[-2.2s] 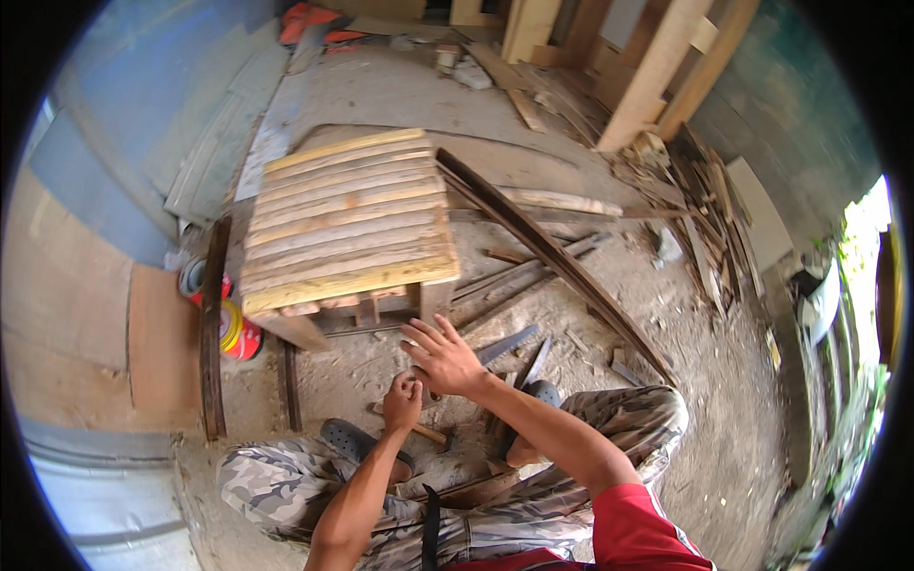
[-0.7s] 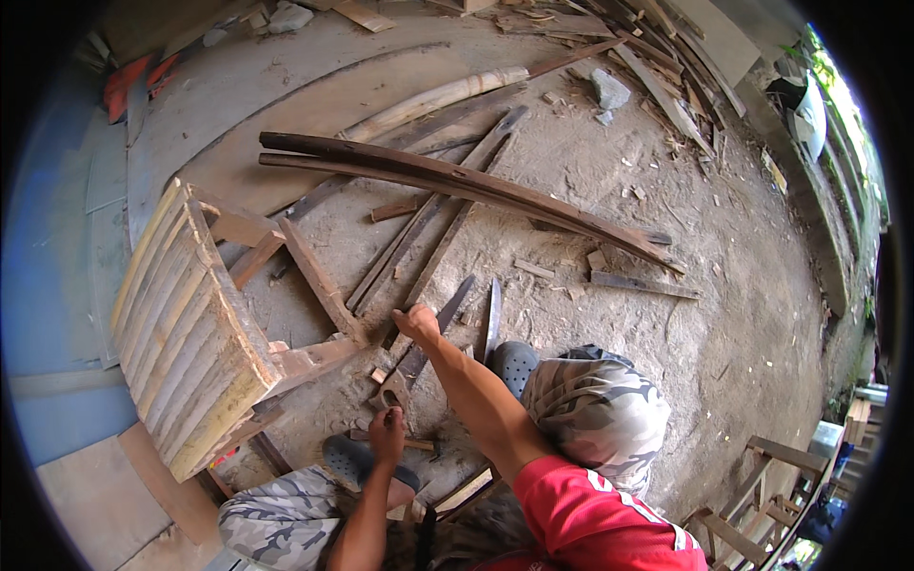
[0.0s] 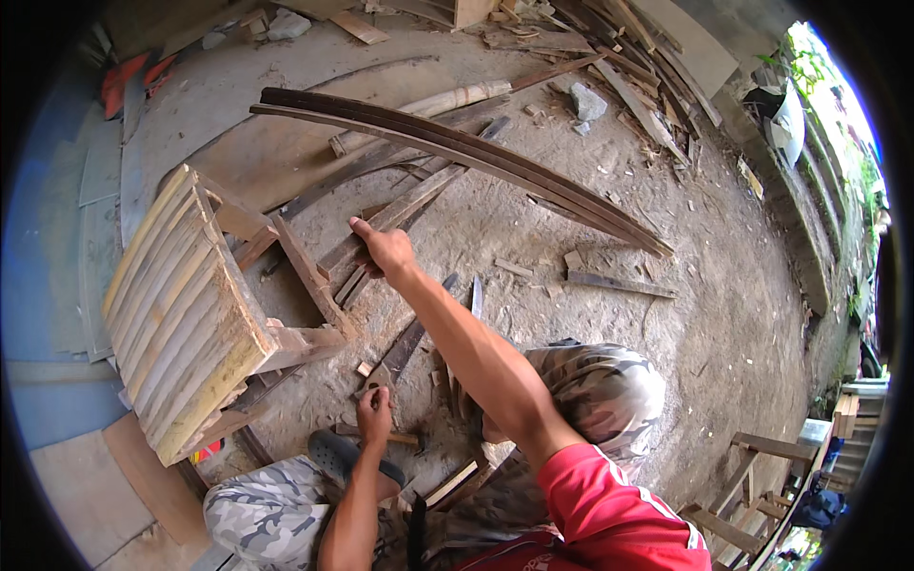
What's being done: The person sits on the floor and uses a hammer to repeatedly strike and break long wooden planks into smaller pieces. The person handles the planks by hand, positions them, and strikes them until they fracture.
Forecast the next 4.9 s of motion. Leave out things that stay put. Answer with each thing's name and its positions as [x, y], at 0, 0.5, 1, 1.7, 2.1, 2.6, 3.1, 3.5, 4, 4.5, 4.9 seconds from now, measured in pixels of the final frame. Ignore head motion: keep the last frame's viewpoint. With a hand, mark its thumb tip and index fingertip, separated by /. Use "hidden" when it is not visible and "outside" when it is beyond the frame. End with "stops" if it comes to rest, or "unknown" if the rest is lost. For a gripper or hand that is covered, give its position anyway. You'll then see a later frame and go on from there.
short thin wooden stick: [397, 214] [446, 281] [427, 290] [445, 272] [379, 307] [350, 349] [517, 249] [571, 324] [525, 324] stops
long dark brown plank: [478, 147] [478, 147] [478, 147] [478, 147] [478, 147] [478, 147] [478, 147] [478, 147] [478, 147] [373, 134] [346, 150]
long light brown wooden strip: [471, 161] [471, 161] [471, 161] [471, 161] [471, 161] [471, 161] [471, 161] [471, 161] [471, 161] [413, 183] [431, 180]
left hand: [384, 389]/[388, 393] [378, 394]/[379, 396] [369, 403]/[372, 407] [380, 397]/[383, 401] [381, 396]/[384, 400] [381, 387]/[384, 389] [380, 398]/[384, 402] [384, 402]/[385, 404] [395, 404]/[395, 406] [397, 404]/[394, 405] [415, 363]/[410, 360]
right hand: [354, 228]/[360, 259] [415, 349]/[434, 356] [404, 314]/[410, 328] [408, 328]/[430, 333] [388, 279]/[383, 287] [346, 434]/[356, 407] [460, 311]/[469, 303] [519, 317]/[518, 335] [511, 237]/[536, 195] [503, 227]/[504, 195] [536, 217]/[543, 179]

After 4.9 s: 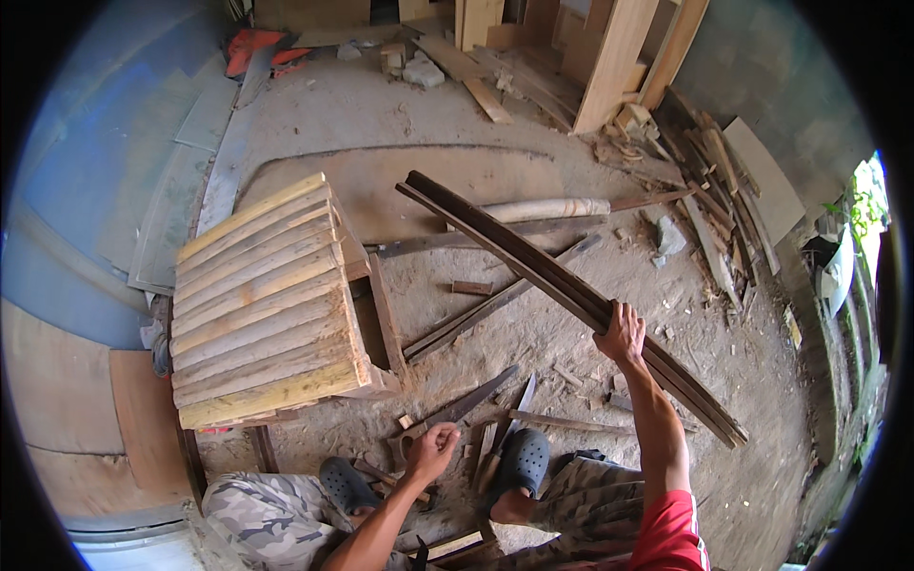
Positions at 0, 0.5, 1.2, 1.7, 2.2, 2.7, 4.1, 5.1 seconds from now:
long dark brown plank: [564, 281] [558, 266] [282, 366] [263, 400] [255, 386] [307, 351] [353, 364] [374, 343]
long light brown wooden strip: [557, 294] [530, 258] [330, 351] [322, 383] [324, 384] [340, 358] [358, 397] [373, 377]
short dark wooden slat: hidden hidden hidden [575, 356] [573, 362] [589, 366] [573, 362] [592, 385]
left hand: [458, 433]/[453, 429] [429, 291]/[414, 266] [304, 343]/[299, 335] [316, 354]/[328, 380] [312, 350]/[327, 367] [316, 328]/[314, 316] [285, 370]/[280, 364] [292, 341]/[285, 327]
right hand: [599, 334]/[615, 303] [615, 343]/[644, 297] [538, 362]/[543, 306] [388, 397]/[414, 326] [369, 361]/[415, 330] [377, 341]/[429, 304] [425, 494]/[425, 487] [460, 462]/[463, 451]

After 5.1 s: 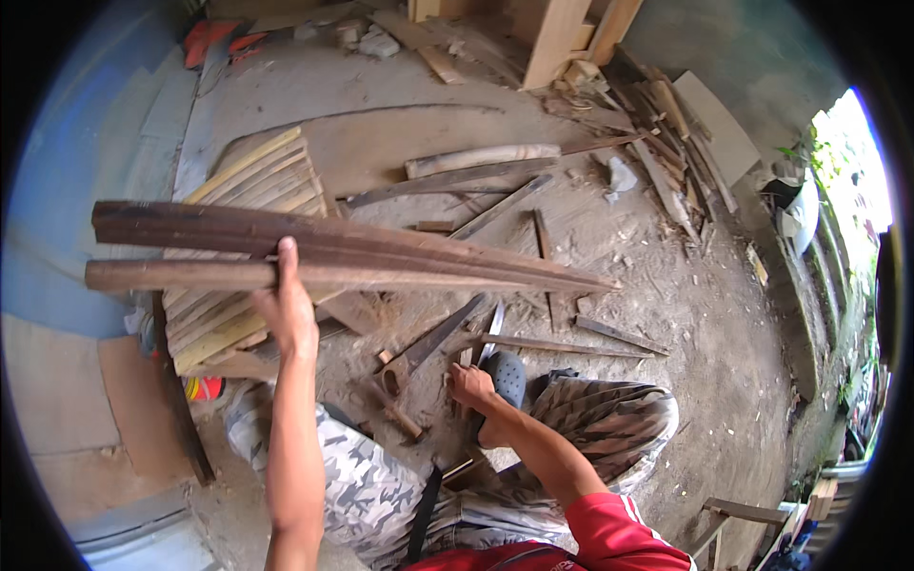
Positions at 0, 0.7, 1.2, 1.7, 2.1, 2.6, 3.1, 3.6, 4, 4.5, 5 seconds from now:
long dark brown plank: [357, 240] [342, 248] [361, 230] [383, 230] [387, 237] [400, 233] [410, 233] [434, 234] [394, 237] [390, 232] [390, 224]
long light brown wooden strip: [357, 278] [344, 284] [358, 268] [380, 263] [382, 269] [394, 266] [403, 264] [425, 267] [388, 270] [385, 264] [384, 256]
claw hammer with wooden handle: [398, 415] [418, 382] [496, 348] [574, 314] [601, 287] [587, 308] [571, 324] [602, 338] [694, 281] [635, 305] [607, 323]
short dark wooden slat: [547, 260] [546, 255] [548, 252] [547, 249] [548, 252] [559, 254] [567, 237] [580, 267] [545, 258] [551, 257] [566, 257]
left hand: [287, 243]/[279, 242] [292, 255]/[279, 249] [288, 240]/[275, 225] [248, 224]/[289, 198] [251, 227]/[287, 206] [273, 223]/[295, 208] [280, 213]/[297, 201] [278, 213]/[291, 206] [267, 221]/[279, 213] [268, 215]/[279, 208] [265, 204]/[277, 198]
right hand: [444, 388]/[447, 378] [422, 420]/[412, 408] [506, 368]/[511, 354] [559, 336]/[561, 331] [586, 310]/[586, 306] [574, 326]/[573, 329] [563, 338]/[561, 350] [575, 335]/[572, 347] [666, 291]/[653, 293] [619, 320]/[610, 327] [593, 334]/[585, 345]

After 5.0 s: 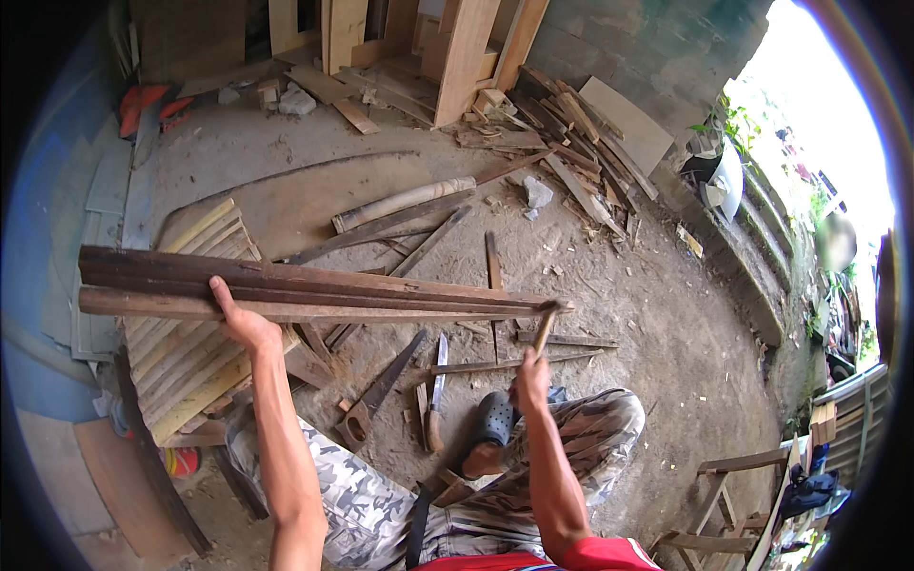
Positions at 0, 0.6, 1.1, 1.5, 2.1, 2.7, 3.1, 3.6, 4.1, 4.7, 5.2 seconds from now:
long dark brown plank: [326, 283] [325, 282] [338, 285] [320, 291] [328, 288] [332, 284] [331, 293] [322, 288] [290, 293] [323, 291] [310, 293]
long light brown wooden strip: [326, 313] [324, 311] [336, 314] [319, 320] [326, 314] [330, 307] [330, 316] [323, 312] [294, 319] [323, 323] [316, 324]
claw hammer with wooden handle: [543, 334] [523, 338] [513, 350] [612, 271] [560, 292] [512, 367] [502, 358] [457, 363] [391, 288] [519, 370] [449, 233]
short dark wooden slat: [496, 283] [481, 277] [488, 280] [466, 286] [485, 320] [485, 320] [485, 320] [453, 319] [385, 247] [391, 238] [391, 238]
left hand: [215, 278]/[223, 271] [206, 281]/[215, 275] [215, 282]/[220, 280] [203, 288]/[212, 286] [214, 285]/[220, 284] [244, 275]/[237, 265] [245, 304]/[223, 288] [264, 298]/[247, 280] [272, 302]/[250, 286] [258, 310]/[243, 303] [267, 314]/[246, 299]
right hand: [533, 347]/[528, 358] [515, 353]/[510, 368] [515, 357]/[517, 366] [578, 296]/[567, 305] [544, 318]/[537, 333] [490, 388]/[500, 394] [478, 382]/[494, 382] [430, 382]/[439, 380] [378, 310]/[375, 313] [491, 374]/[499, 380] [441, 295]/[463, 277]

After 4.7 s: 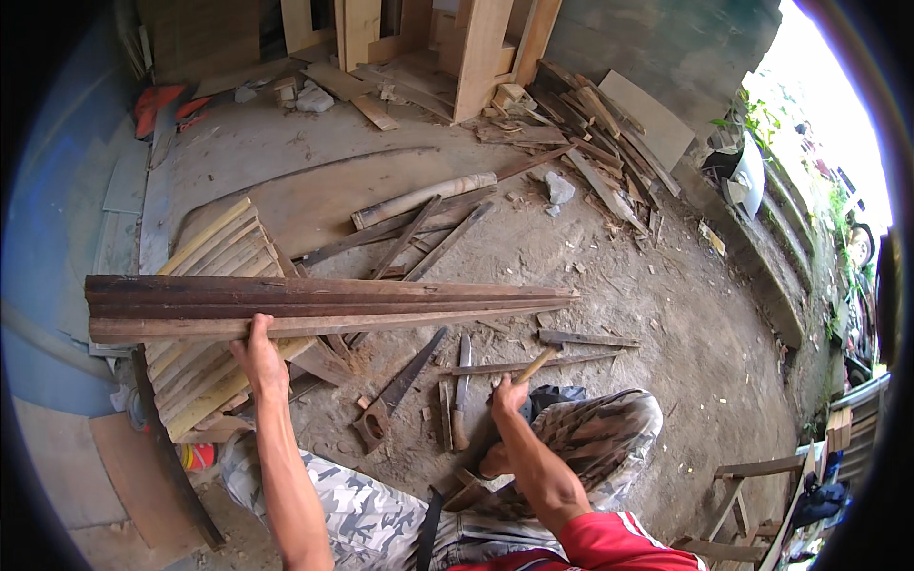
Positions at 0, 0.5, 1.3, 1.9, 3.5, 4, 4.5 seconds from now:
long dark brown plank: [331, 293] [317, 295] [289, 308] [273, 317] [365, 270] [379, 262] [393, 290]
long light brown wooden strip: [331, 324] [324, 323] [299, 335] [283, 342] [364, 341] [410, 325] [427, 339]
claw hammer with wooden handle: [531, 368] [457, 232] [376, 262] [369, 264] [375, 274] [391, 251] [401, 267]
left hand: [266, 313]/[252, 306] [275, 317]/[254, 302] [231, 327]/[220, 337] [169, 331]/[176, 331] [275, 407]/[238, 394] [334, 442]/[297, 412] [356, 445]/[325, 430]
right hand: [504, 373]/[512, 378] [450, 295]/[473, 276] [377, 319]/[402, 292] [375, 318]/[398, 294] [399, 292]/[418, 282] [401, 277]/[428, 268] [415, 291]/[437, 282]

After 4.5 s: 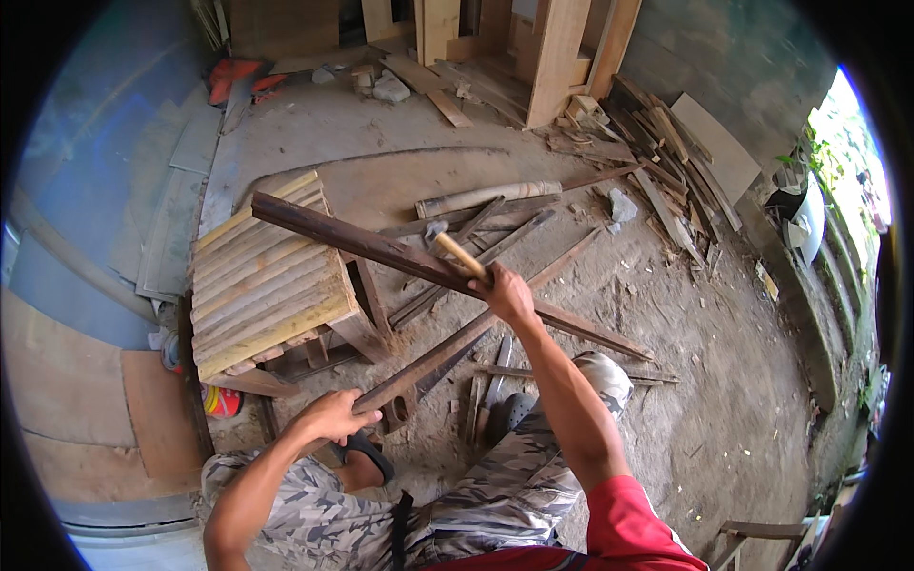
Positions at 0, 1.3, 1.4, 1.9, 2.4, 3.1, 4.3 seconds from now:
long dark brown plank: [450, 277] [454, 277] [454, 278] [456, 279] [462, 276] [466, 272] [472, 271]
claw hammer with wooden handle: [461, 256] [540, 318] [534, 343] [518, 343] [519, 349] [549, 332] [569, 338]
left hand: [381, 417]/[356, 397] [406, 244]/[381, 264] [386, 232]/[380, 252] [362, 221]/[370, 234] [370, 220]/[382, 234] [371, 216]/[384, 231] [382, 213]/[396, 228]
right hand: [471, 281]/[494, 277] [523, 340]/[531, 350] [514, 360]/[519, 371] [506, 361]/[512, 373] [503, 372]/[504, 388] [525, 352]/[525, 369] [543, 352]/[534, 368]

